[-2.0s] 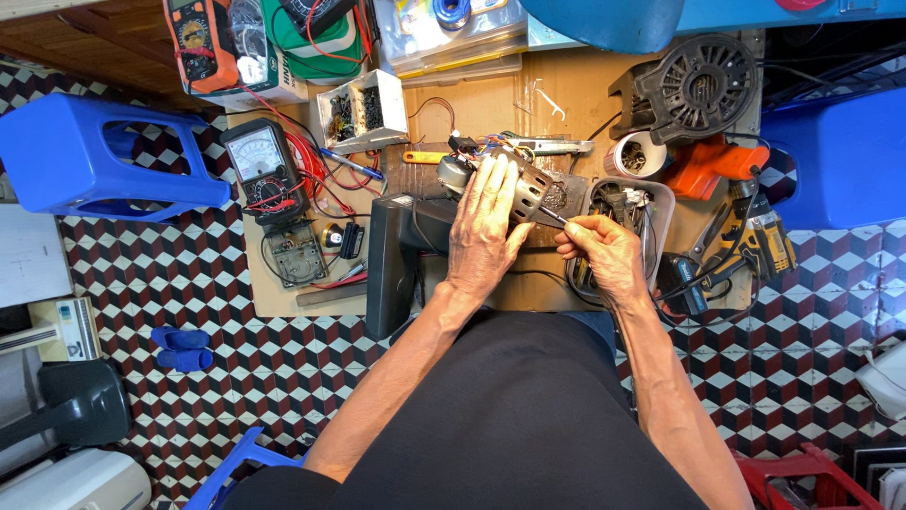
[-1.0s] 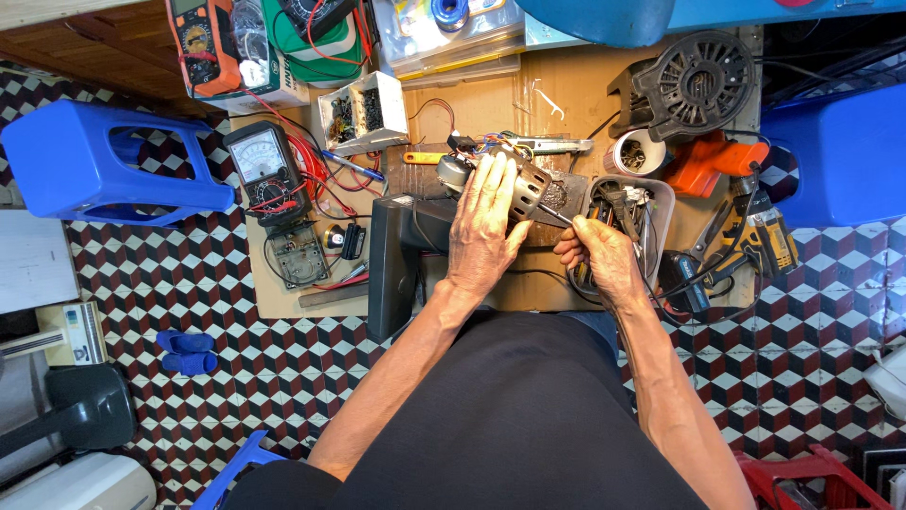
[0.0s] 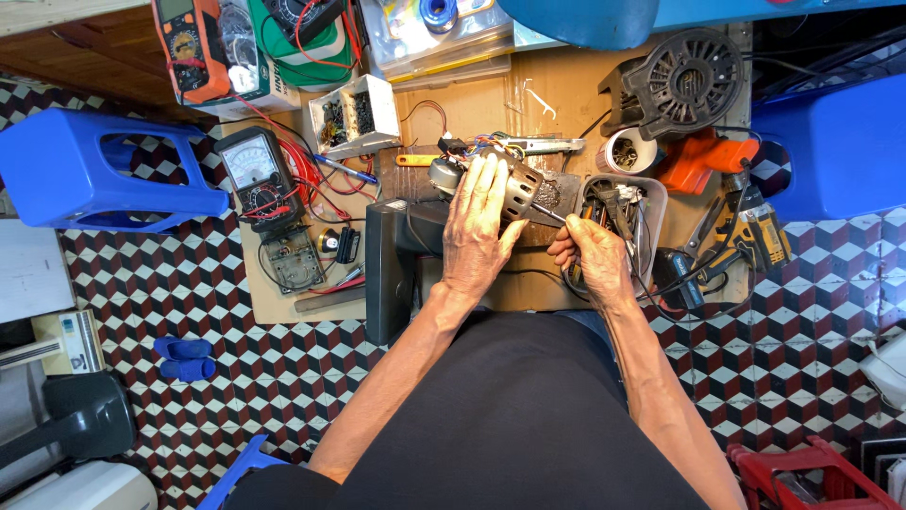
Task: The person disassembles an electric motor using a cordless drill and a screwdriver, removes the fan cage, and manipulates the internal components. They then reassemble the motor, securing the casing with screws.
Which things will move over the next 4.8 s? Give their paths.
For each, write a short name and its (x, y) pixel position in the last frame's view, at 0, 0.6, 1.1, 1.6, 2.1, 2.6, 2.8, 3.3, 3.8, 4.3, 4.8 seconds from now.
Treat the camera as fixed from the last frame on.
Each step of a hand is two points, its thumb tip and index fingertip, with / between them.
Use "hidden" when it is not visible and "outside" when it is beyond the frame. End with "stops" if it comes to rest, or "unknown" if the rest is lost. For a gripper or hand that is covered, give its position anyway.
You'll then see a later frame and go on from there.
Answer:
electric fan motor on grey stand: (511, 190) (513, 188) (497, 175) (503, 169) (516, 166) (510, 176) (517, 186) (500, 182) (488, 178) (482, 176) (477, 187)
yellow and black cordless drill: (756, 239) (756, 239) (756, 239) (756, 239) (756, 239) (756, 239) (756, 239) (756, 239) (756, 239) (756, 239) (736, 236)
left hand: (521, 225)/(502, 165) (521, 223)/(503, 161) (461, 229)/(459, 219) (491, 212)/(460, 175) (524, 215)/(473, 159) (509, 218)/(472, 170) (515, 229)/(477, 180) (499, 220)/(458, 180) (484, 222)/(457, 203) (475, 209)/(464, 206) (467, 220)/(456, 220)
right hand: (574, 220)/(558, 236) (574, 216)/(558, 232) (630, 227)/(602, 232) (657, 270)/(641, 278) (616, 265)/(607, 273) (599, 272)/(593, 281) (622, 283)/(610, 289) (730, 283)/(720, 282) (775, 259)/(781, 251) (720, 237)/(724, 243) (677, 246)/(688, 243)

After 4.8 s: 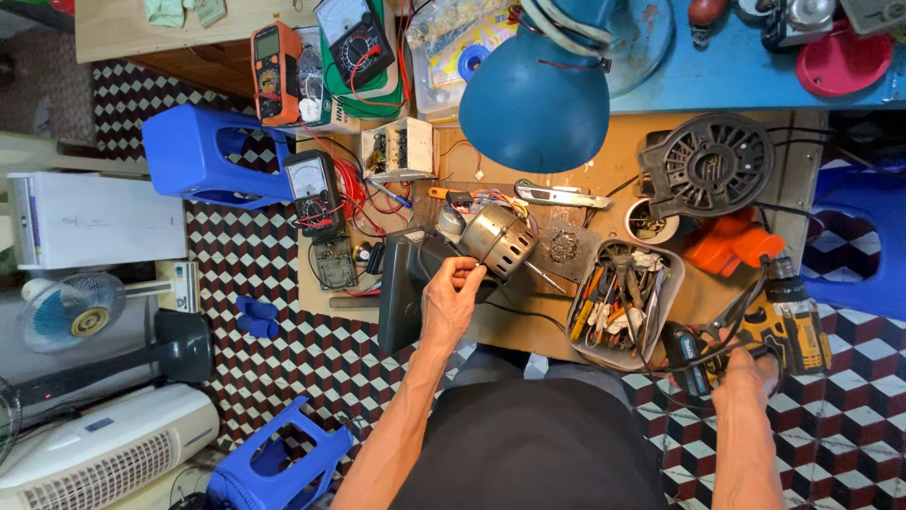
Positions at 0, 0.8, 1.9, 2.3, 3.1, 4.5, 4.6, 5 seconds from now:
electric fan motor on grey stand: (497, 238) (491, 259) (510, 257) (508, 263) (500, 253) stops
yellow and black cordless drill: (790, 334) (778, 338) (900, 409) outside outside (869, 484) (822, 491) (884, 466)
left hand: (481, 269)/(473, 265) (471, 278)/(464, 276) (495, 288)/(489, 286) (495, 295)/(488, 293) (623, 419)/(633, 393) (819, 399)/(843, 399) (782, 351)/(808, 360) (682, 326)/(684, 352)
right hand: (724, 326)/(740, 325) (712, 331)/(732, 336) (816, 413)/(887, 425) outside outside outside outside (780, 452)/(799, 435)

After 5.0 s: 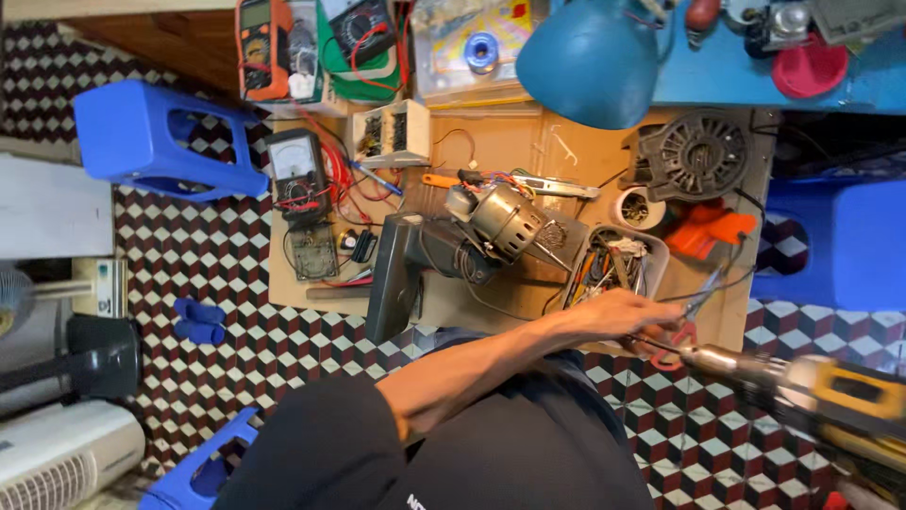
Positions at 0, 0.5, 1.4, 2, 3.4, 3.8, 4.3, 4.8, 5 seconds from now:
electric fan motor on grey stand: (504, 221) (504, 221) (505, 214) (504, 208) (506, 219) (507, 223) (501, 219) (513, 206) (513, 202)
yellow and black cordless drill: (842, 404) (735, 268) (665, 188) (676, 197) (654, 174) (649, 171) (643, 162) (685, 165) (701, 166)
left hand: (665, 304)/(663, 330) (457, 276)/(462, 278) (468, 239)/(461, 228) (479, 255)/(470, 244) (461, 232)/(445, 223) (460, 231)/(443, 223) (442, 239)/(445, 240) (450, 226)/(462, 239) (452, 219)/(460, 237)
right hand: (750, 409)/(763, 395) (690, 295)/(696, 269) (627, 227)/(634, 208) (638, 234)/(640, 209) (621, 211)/(622, 183) (615, 211)/(618, 182) (617, 192)/(609, 164) (661, 195)/(649, 169) (674, 199)/(668, 168)

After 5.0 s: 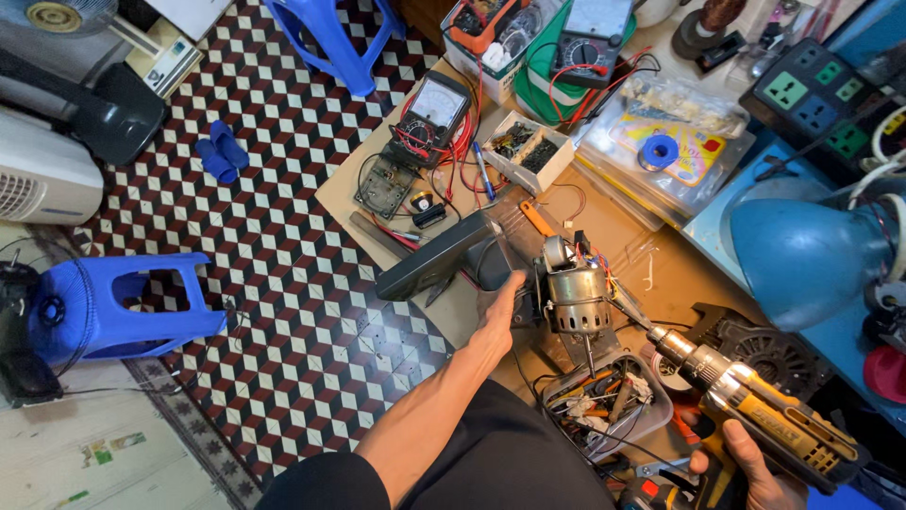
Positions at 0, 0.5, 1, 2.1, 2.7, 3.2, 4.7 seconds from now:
electric fan motor on grey stand: (578, 299) (574, 321) (553, 332) (533, 317) (540, 325) (541, 320) (539, 329)
yellow and black cordless drill: (772, 418) (806, 494) outside outside outside outside (520, 509)
left hand: (522, 274)/(510, 287) (522, 272)/(524, 269) (586, 280)/(595, 245) (598, 288)/(612, 235) (608, 287)/(614, 241) (606, 277)/(600, 209) (507, 344)/(580, 294)
right hand: (730, 424)/(740, 393) (756, 483)/(774, 449) (685, 507)/(702, 478) outside outside outside (506, 491)/(516, 472)

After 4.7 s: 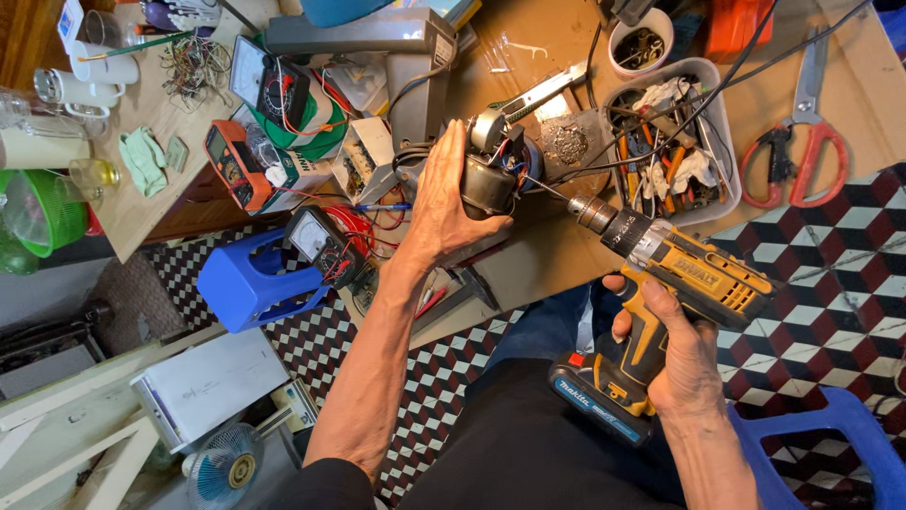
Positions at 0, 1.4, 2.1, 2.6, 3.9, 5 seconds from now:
electric fan motor on grey stand: (486, 181) (484, 184) (486, 159) (486, 162) (497, 162) (488, 142)
yellow and black cordless drill: (688, 275) (704, 269) (704, 229) (691, 212) (704, 216) (701, 200)
left hand: (503, 220)/(455, 123) (491, 221)/(458, 122) (511, 167)/(495, 128) (506, 169)/(487, 140) (508, 170)/(499, 141) (504, 142)/(485, 127)
right hand: (649, 286)/(645, 262) (665, 279)/(661, 254) (664, 244)/(657, 221) (657, 225)/(650, 207) (672, 235)/(655, 222) (655, 221)/(658, 184)

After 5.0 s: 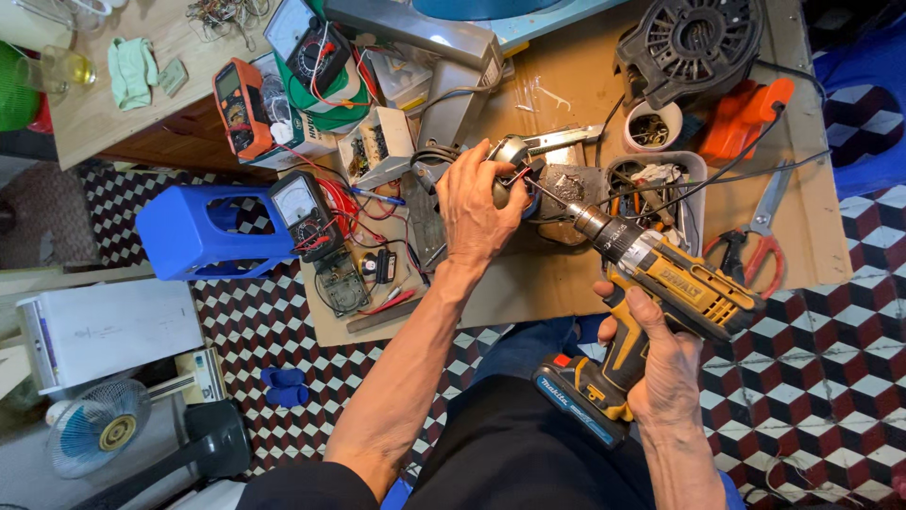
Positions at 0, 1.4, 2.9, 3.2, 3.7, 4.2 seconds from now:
yellow and black cordless drill: (672, 288) (663, 273) (656, 275) (650, 276) (657, 268) (656, 267)
left hand: (518, 186)/(505, 168) (522, 231)/(525, 178) (520, 210)/(476, 138) (527, 204)/(482, 135) stops
right hand: (633, 294)/(641, 264) (627, 280)/(638, 254) (632, 287)/(627, 266) (638, 277)/(617, 263) (639, 269)/(616, 263) (644, 270)/(618, 265)

